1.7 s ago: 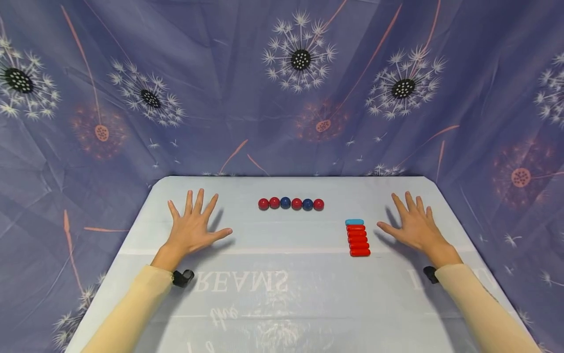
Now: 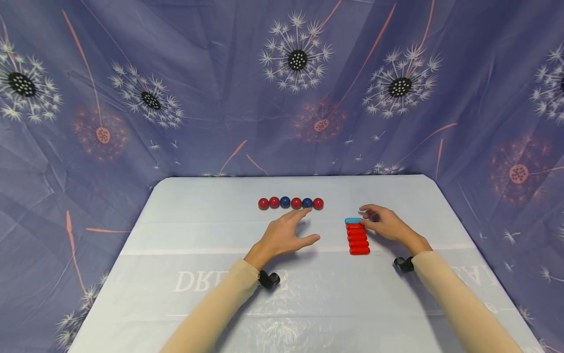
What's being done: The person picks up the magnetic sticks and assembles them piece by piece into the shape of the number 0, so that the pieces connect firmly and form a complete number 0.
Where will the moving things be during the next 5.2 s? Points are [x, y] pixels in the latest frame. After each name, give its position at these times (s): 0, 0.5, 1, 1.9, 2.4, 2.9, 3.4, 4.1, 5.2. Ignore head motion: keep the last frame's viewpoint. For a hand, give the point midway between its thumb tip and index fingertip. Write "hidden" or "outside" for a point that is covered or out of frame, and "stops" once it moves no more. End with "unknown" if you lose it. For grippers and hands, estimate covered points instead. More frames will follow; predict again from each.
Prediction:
light blue magnetic stick: [353, 221] [352, 220] [352, 218] [321, 218] [300, 225] [292, 228] stops
left hand: [316, 224] [319, 228] [322, 229] [308, 221] [300, 225] [289, 229] [286, 229] stops
right hand: [362, 218] [360, 220] [360, 220] [326, 218] [307, 227] [296, 229] [294, 229] [297, 228] [318, 203]

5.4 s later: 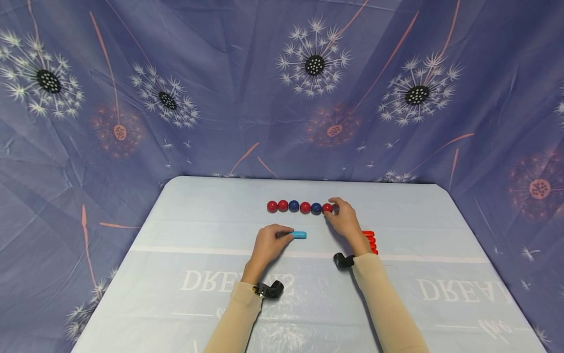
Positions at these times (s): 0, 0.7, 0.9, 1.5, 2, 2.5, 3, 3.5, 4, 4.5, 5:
red magnetic ball: [327, 209] [329, 210] [329, 214] [325, 222] [322, 225] [319, 226] [317, 228] [314, 230] stops
right hand: [328, 208] [330, 210] [330, 213] [326, 222] [323, 227] [321, 229] [318, 231] [315, 231] stops

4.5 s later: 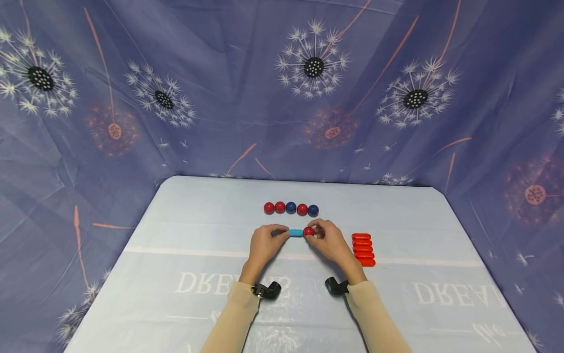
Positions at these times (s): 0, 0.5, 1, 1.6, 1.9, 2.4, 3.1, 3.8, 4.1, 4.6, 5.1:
red magnetic ball: [269, 208] [269, 208] [269, 208] [269, 208] [270, 208] [269, 208] [273, 220] [280, 225] stops
left hand: [289, 233] [286, 228] [271, 214] [268, 206] [270, 207] [269, 208] [273, 222] [280, 226] stops

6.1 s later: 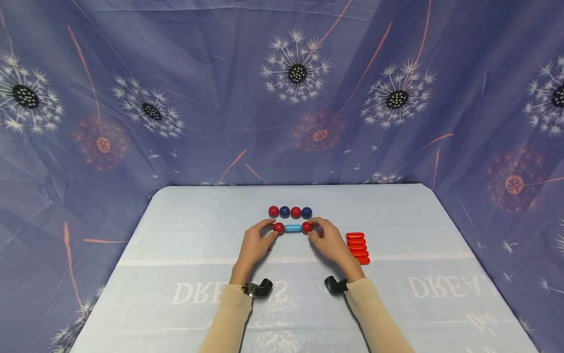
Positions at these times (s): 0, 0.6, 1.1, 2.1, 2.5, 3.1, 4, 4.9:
red magnetic stick: [355, 235] [355, 235] [355, 235] [353, 233] [352, 230] [341, 227] [304, 230] [295, 230]
right hand: [309, 229] [320, 224] [351, 223] [360, 235] [360, 233] [348, 229] [310, 232] [300, 233]

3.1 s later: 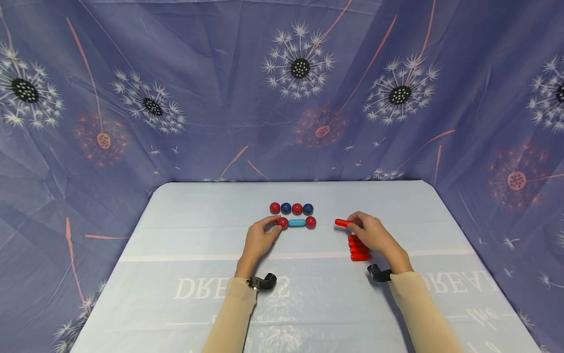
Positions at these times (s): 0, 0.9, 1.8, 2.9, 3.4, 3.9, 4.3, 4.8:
red magnetic stick: [343, 224] [306, 226] [297, 227] [292, 229] [291, 231] [286, 234] stops
right hand: [349, 225] [311, 229] [301, 229] [296, 233] [294, 236] [287, 240] stops

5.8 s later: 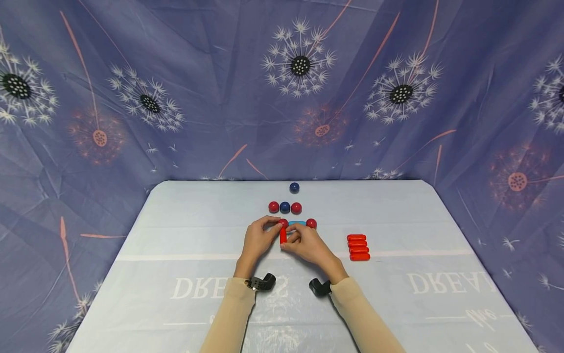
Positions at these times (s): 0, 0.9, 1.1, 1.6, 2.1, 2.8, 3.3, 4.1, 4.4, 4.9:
dark blue magnetic ball: [294, 187] [294, 187] [294, 187] [294, 187] [294, 187] [294, 187] [297, 187] [301, 197] [297, 211] [291, 232]
right hand: [283, 241] [295, 232] [298, 226] [303, 203] [302, 189] [294, 186] [297, 187] [303, 198] [300, 212] [293, 234]

